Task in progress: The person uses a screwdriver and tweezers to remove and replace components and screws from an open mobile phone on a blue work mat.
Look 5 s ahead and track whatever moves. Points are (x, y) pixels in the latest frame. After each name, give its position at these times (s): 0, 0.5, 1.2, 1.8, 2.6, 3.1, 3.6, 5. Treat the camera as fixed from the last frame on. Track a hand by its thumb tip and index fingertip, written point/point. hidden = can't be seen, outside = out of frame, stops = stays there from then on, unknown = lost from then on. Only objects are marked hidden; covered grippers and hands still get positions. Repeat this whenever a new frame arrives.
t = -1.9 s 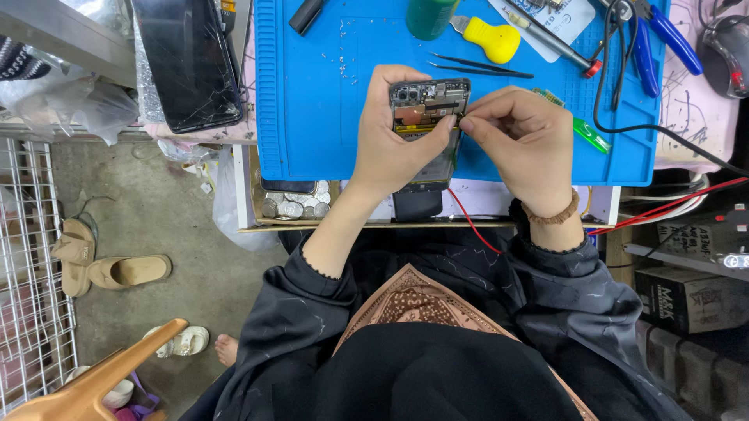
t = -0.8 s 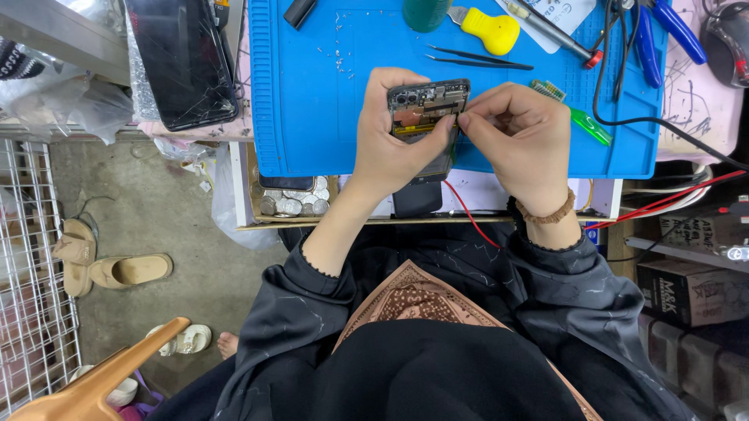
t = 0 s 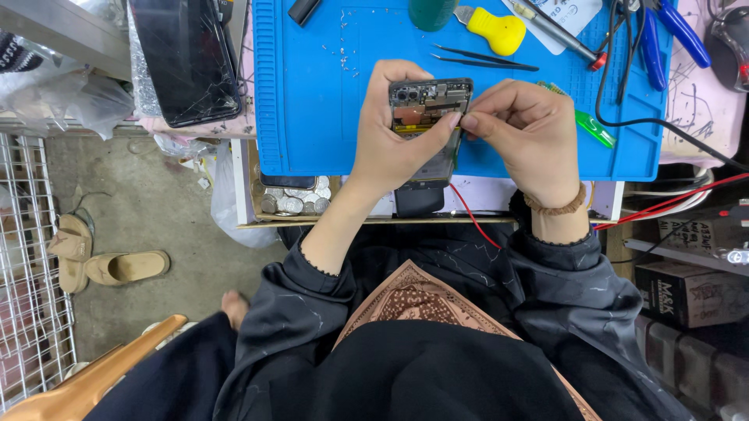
open smartphone with exposed battery: (427, 130) (425, 130) (426, 126) (424, 119) (423, 114) (421, 109) (423, 108) (426, 75)
left hand: (453, 119)/(424, 79) (452, 121)/(422, 80) (453, 115)/(423, 76) (453, 101)/(423, 64) (452, 77)/(410, 44) (447, 71)/(410, 41) (451, 65)/(410, 37) (456, 105)/outside
right hand: (468, 119)/(473, 115) (467, 120)/(472, 116) (469, 115)/(472, 112) (466, 100)/(470, 100) (466, 110)/(466, 94) (479, 81)/(468, 77) (466, 74)/(464, 71) (536, 61)/(542, 39)

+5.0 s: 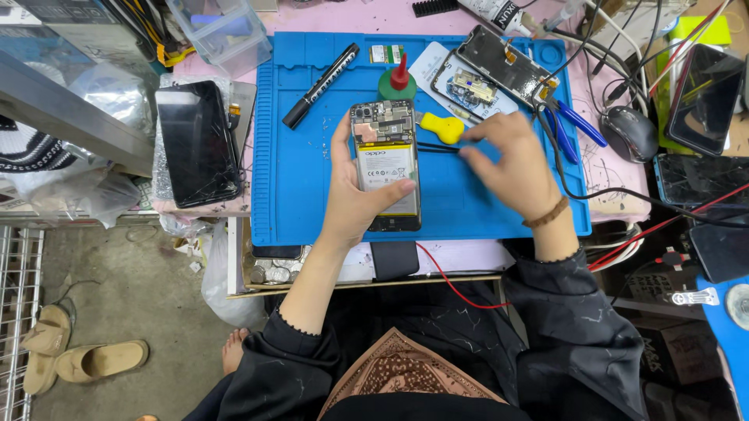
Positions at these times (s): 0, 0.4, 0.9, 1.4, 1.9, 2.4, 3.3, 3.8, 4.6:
black tweezers: (445, 149) (445, 149) (449, 186) (445, 194) (451, 184) (452, 188) (440, 193) (436, 192) (432, 196)
left hand: (411, 185)/(356, 111) (406, 184)/(356, 112) (404, 181)/(351, 111) (404, 180)/(348, 114) (413, 192)/(354, 113) (411, 192)/(348, 114) (408, 179)/(355, 122) (401, 178)/(365, 140) (401, 169)/(371, 139)
right hand: (467, 153)/(468, 138) (446, 156)/(448, 144) (428, 196)/(430, 186) (419, 200)/(423, 192) (421, 189)/(427, 189) (425, 195)/(432, 196) (418, 199)/(418, 194) (411, 198)/(413, 201) (423, 199)/(422, 180)

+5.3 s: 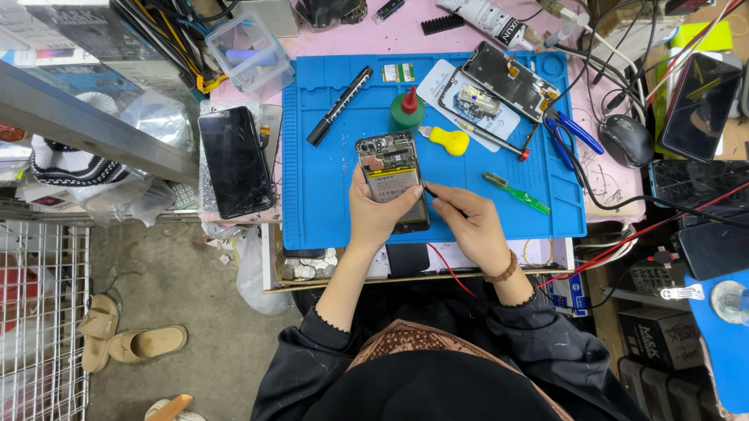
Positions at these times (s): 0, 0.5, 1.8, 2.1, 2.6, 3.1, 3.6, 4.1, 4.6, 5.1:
left hand: (418, 190)/(387, 164) (418, 192)/(392, 163) (418, 186)/(399, 164) (419, 186)/(399, 165) (419, 187)/(399, 164) (420, 188)/(399, 165) (422, 189)/(402, 166) (424, 191)/(404, 168) (423, 190)/(402, 169) (413, 176)/(392, 157)
right hand: (436, 205)/(429, 186) (436, 206)/(429, 187) (439, 196)/(434, 176) (437, 197)/(430, 175) (438, 197)/(430, 178) (438, 196)/(431, 178) (438, 194)/(434, 179) (441, 192)/(435, 178) (439, 189)/(432, 176) (437, 205)/(427, 192)

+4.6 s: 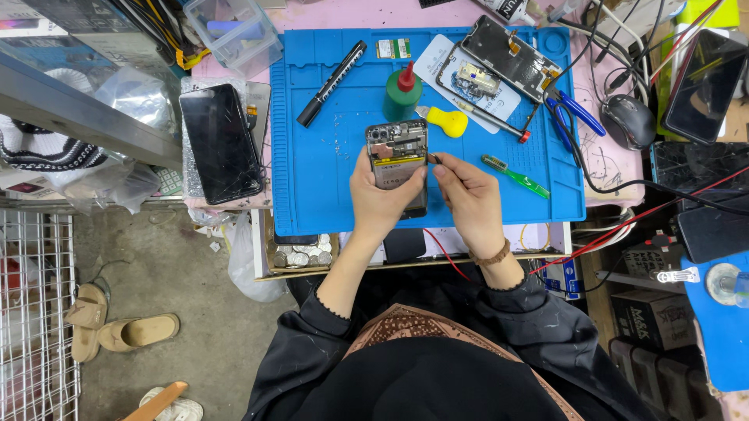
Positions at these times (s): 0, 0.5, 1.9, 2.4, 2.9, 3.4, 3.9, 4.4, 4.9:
open smartphone with exposed battery: (399, 167) (389, 160) (376, 157) (380, 150) stops
black tweezers: (448, 171) (443, 178) (443, 195) (451, 185) (457, 180) (455, 177) (452, 190) (450, 191) (446, 187)
left hand: (422, 171)/(401, 148) (412, 156)/(389, 136) (391, 148)/(359, 135) (397, 145)/(373, 129) (424, 175)/(380, 129) (416, 166)/(375, 132) (414, 166)/(373, 131) (415, 167)/(372, 129) (419, 170)/(370, 131)
right hand: (438, 170)/(432, 156) (436, 186)/(426, 172) (435, 193)/(431, 176) (428, 186)/(425, 180) (430, 185)/(434, 189) (448, 183)/(441, 172) (437, 192)/(431, 178) (434, 190)/(432, 178) (435, 185)/(439, 181)

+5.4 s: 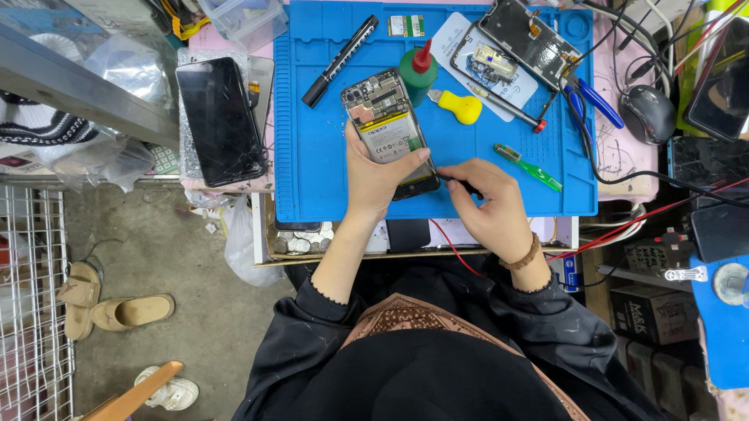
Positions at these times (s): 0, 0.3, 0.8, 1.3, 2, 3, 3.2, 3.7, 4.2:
black tweezers: (460, 184) (462, 186) (458, 195) (455, 184) (448, 176) (446, 157) (449, 155) stops
right hand: (451, 184)/(442, 170) (450, 184)/(443, 169) (447, 183)/(437, 168) (444, 173)/(434, 157) (438, 162)/(428, 146) (435, 148)/(425, 130) (437, 150)/(430, 135) stops

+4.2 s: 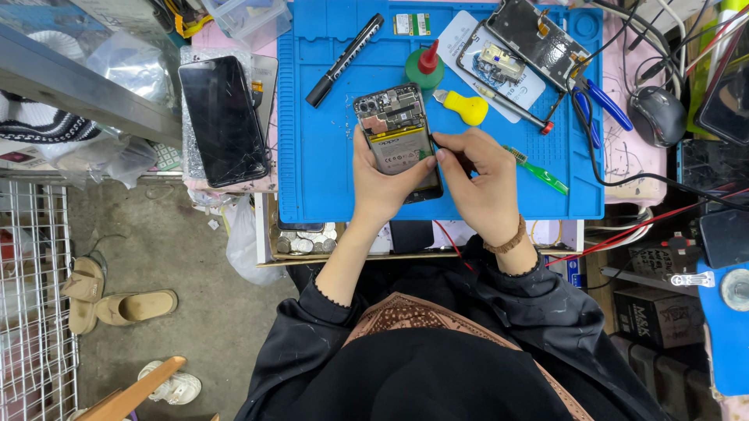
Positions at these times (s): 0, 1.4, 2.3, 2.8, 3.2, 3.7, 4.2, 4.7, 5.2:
left hand: (433, 161)/(388, 122) (433, 159)/(390, 124) (435, 159)/(393, 126) (434, 159)/(392, 126) (433, 157)/(394, 125) (433, 161)/(395, 124) (433, 162)/(394, 121) (434, 165)/(402, 122) (431, 160)/(405, 121)
right hand: (442, 152)/(435, 139) (443, 153)/(436, 136) (445, 152)/(437, 134) (445, 152)/(438, 133) (437, 156)/(433, 133) (450, 146)/(445, 132) (444, 150)/(445, 137) (435, 152)/(434, 153) (460, 167)/(449, 149)

